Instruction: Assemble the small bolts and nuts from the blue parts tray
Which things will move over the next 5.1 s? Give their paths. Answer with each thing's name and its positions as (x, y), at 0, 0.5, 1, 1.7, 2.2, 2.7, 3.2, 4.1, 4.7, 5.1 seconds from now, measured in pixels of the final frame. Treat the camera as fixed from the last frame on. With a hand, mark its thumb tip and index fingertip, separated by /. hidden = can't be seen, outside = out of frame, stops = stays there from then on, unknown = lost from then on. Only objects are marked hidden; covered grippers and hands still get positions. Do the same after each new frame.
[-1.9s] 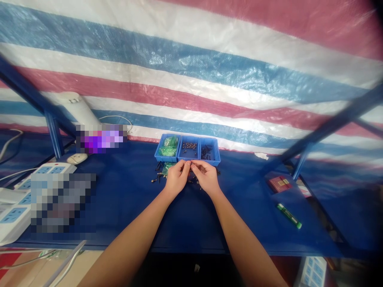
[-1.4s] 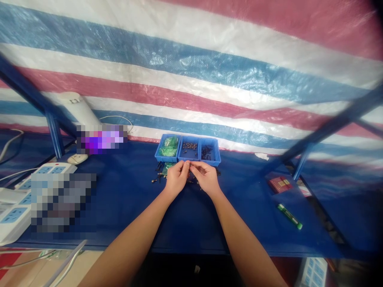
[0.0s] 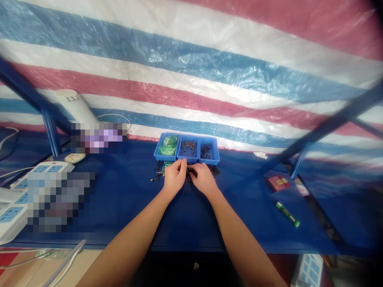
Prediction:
left hand: (186, 162)/(184, 173) (186, 162)/(185, 173) (190, 164)/(190, 165) (188, 163)/(189, 166) (189, 163)/(190, 168) (189, 162)/(190, 166) (190, 164)/(192, 162) (189, 165)/(191, 168) (191, 164)/(191, 166) (191, 165)/(192, 164)
right hand: (193, 174)/(187, 168) (192, 175)/(186, 169) (196, 168)/(193, 163) (192, 167)/(190, 162) (193, 166)/(190, 162) (193, 166)/(189, 163) (193, 165)/(194, 164) (194, 166)/(191, 164) (195, 166)/(190, 165) (196, 165)/(191, 167)

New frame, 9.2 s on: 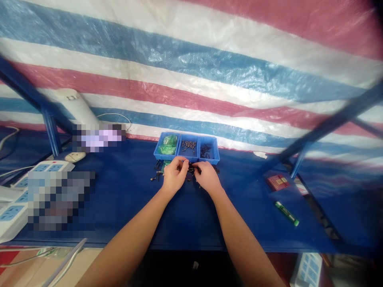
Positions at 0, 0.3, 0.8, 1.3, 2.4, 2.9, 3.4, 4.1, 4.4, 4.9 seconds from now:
small black bolt: hidden hidden (194, 169) (192, 167) (191, 161) (191, 161) (193, 161) (192, 162) (189, 162) (188, 165)
left hand: (187, 163)/(186, 163) (188, 163)/(187, 163) (189, 164)/(188, 164) (189, 164)/(188, 164) (189, 163)/(190, 162) (189, 163)/(189, 164) (191, 165)/(191, 163) (190, 165)/(190, 166) (187, 162)/(188, 167) (184, 162)/(184, 172)
right hand: (197, 170)/(192, 166) (199, 169)/(194, 165) (197, 170)/(194, 167) (196, 170)/(193, 168) (195, 163)/(193, 160) (195, 163)/(193, 162) (197, 161)/(194, 162) (195, 163)/(192, 167) (194, 164)/(190, 164) (191, 166)/(189, 172)

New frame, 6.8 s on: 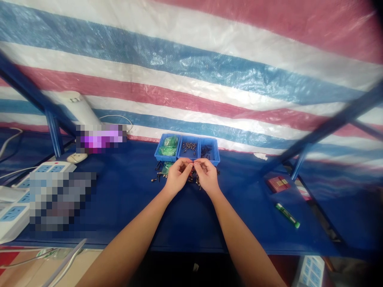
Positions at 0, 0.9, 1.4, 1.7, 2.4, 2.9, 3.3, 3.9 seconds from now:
small black bolt: (193, 161) (190, 163) (190, 163) (203, 161) hidden hidden hidden hidden
left hand: (192, 166)/(191, 164) (188, 163)/(187, 173) (187, 162)/(188, 173) (188, 163)/(189, 171) (187, 162)/(188, 167) (189, 164)/(189, 168) (191, 165)/(192, 168) (187, 162)/(187, 171)
right hand: (196, 164)/(195, 163) (192, 167)/(190, 164) (193, 166)/(192, 163) (207, 158)/(207, 155) (197, 173)/(193, 169) (197, 171)/(193, 168) (194, 165)/(195, 162) (189, 170)/(188, 165)

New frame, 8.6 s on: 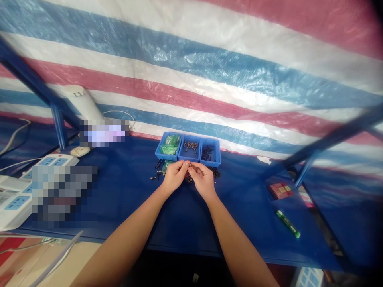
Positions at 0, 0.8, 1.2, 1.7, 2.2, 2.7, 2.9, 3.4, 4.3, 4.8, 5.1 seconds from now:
small black bolt: hidden hidden hidden (189, 171) (191, 163) (188, 164) (189, 164) (190, 164) stops
left hand: (189, 164)/(186, 173) (186, 162)/(185, 173) (187, 163)/(185, 174) (187, 163)/(185, 172) (189, 165)/(190, 167) (186, 163)/(186, 173) (188, 164)/(188, 171) (188, 165)/(188, 167) (190, 167)/(192, 162) (188, 165)/(189, 166) (190, 166)/(191, 163)
right hand: (189, 169)/(189, 164) (190, 178)/(188, 175) (191, 181)/(191, 176) (193, 175)/(187, 171) (192, 168)/(194, 162) (189, 171)/(188, 165) (190, 170)/(189, 166) (192, 168)/(190, 164) stops

